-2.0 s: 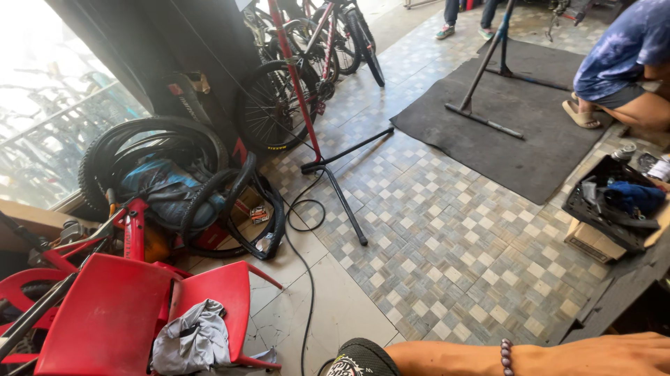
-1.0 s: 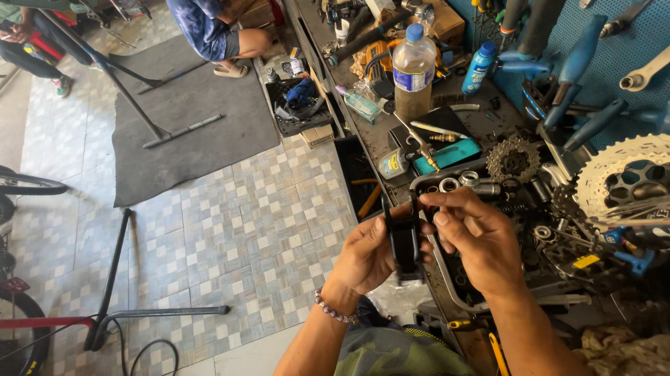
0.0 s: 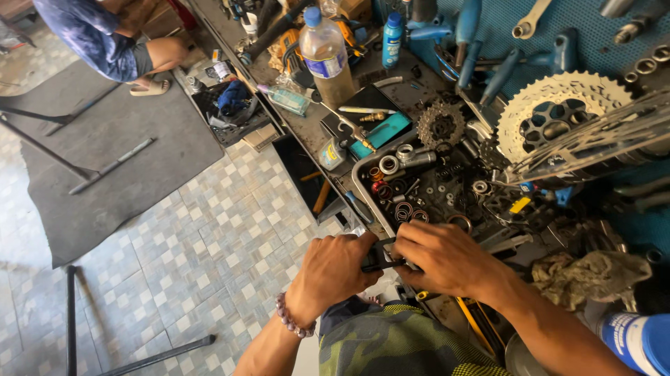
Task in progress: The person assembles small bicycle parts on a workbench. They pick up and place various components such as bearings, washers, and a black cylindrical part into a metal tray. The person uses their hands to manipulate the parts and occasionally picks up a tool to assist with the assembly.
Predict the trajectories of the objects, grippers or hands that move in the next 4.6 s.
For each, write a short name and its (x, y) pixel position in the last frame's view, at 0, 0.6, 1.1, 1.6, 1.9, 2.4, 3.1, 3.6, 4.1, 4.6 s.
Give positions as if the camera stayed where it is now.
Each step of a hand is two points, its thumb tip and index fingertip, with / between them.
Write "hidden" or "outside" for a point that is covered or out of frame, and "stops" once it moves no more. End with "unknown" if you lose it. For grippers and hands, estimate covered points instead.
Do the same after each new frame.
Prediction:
black bicycle linkage part: (382, 255) (402, 255) (397, 257) (401, 267) (404, 260) (412, 258) (411, 246) (422, 223) (415, 232) (411, 232)
left hand: (379, 275)/(368, 247) (395, 276)/(386, 248) (415, 282)/(405, 255) (400, 288)/(396, 252) (409, 285)/(406, 236) (405, 281)/(408, 238) (412, 258)/(405, 215) (398, 256)/(383, 217) (391, 251)/(382, 223) (394, 257)/(384, 222)
right hand: (396, 270)/(402, 252) (415, 274)/(416, 257) (410, 267)/(410, 251) (416, 262)/(416, 247) (416, 256)/(418, 243) (423, 258)/(425, 245) (424, 250)/(419, 248) (451, 229)/(451, 233) (436, 243)/(439, 246) (445, 231)/(442, 238)

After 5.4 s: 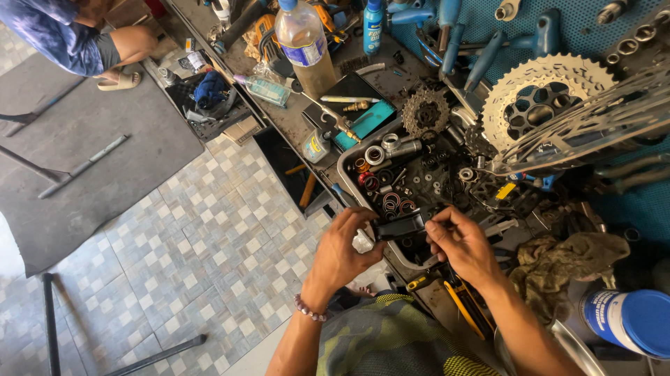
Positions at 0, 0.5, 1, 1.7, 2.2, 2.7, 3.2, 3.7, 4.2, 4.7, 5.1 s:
black bicycle linkage part: (401, 226) (473, 150) (442, 159) (427, 161) stops
left hand: (385, 245)/(377, 214) (355, 224)/(348, 224) (361, 231)/(350, 247) (362, 237)/(353, 248) (361, 233)/(352, 244) (377, 242)/(367, 246) (341, 256)/(343, 240) (378, 142)/(376, 119) (429, 101)/(421, 81) (439, 79)/(426, 65) (431, 91)/(423, 70)
right hand: (430, 227)/(430, 231) (499, 164)/(496, 166) (462, 163)/(462, 161) (436, 184)/(441, 174) (428, 191)/(431, 183) (432, 215)/(438, 203) (400, 253)/(409, 242) (420, 298)/(433, 286) (472, 321)/(492, 313) (446, 306)/(463, 299) (451, 320)/(467, 314)

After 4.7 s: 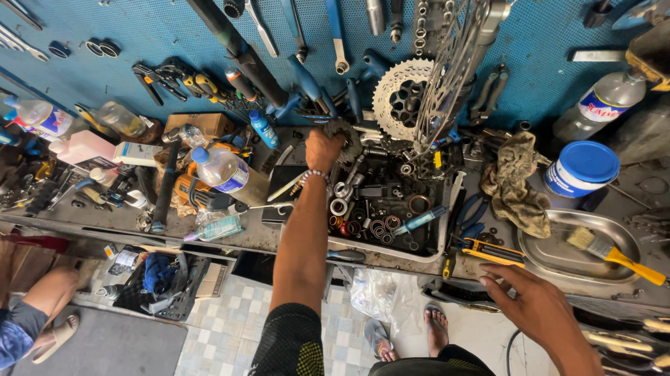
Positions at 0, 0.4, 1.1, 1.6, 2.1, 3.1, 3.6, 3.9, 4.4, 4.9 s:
yellow and black cloth: hidden hidden hidden outside outside outside outside outside (668, 297) outside
left hand: (345, 137)/(328, 134) (345, 147)/(328, 138) (377, 175)/(359, 162) (492, 285)/(482, 284) (542, 281)/(535, 275) (625, 287)/(606, 261) (641, 308)/(625, 282) (641, 286)/(630, 267) outside outside
right hand: (483, 284)/(489, 269) (496, 291)/(501, 278) (498, 298)/(501, 281) (528, 311)/(537, 284) (598, 299)/(615, 307) outside outside unknown

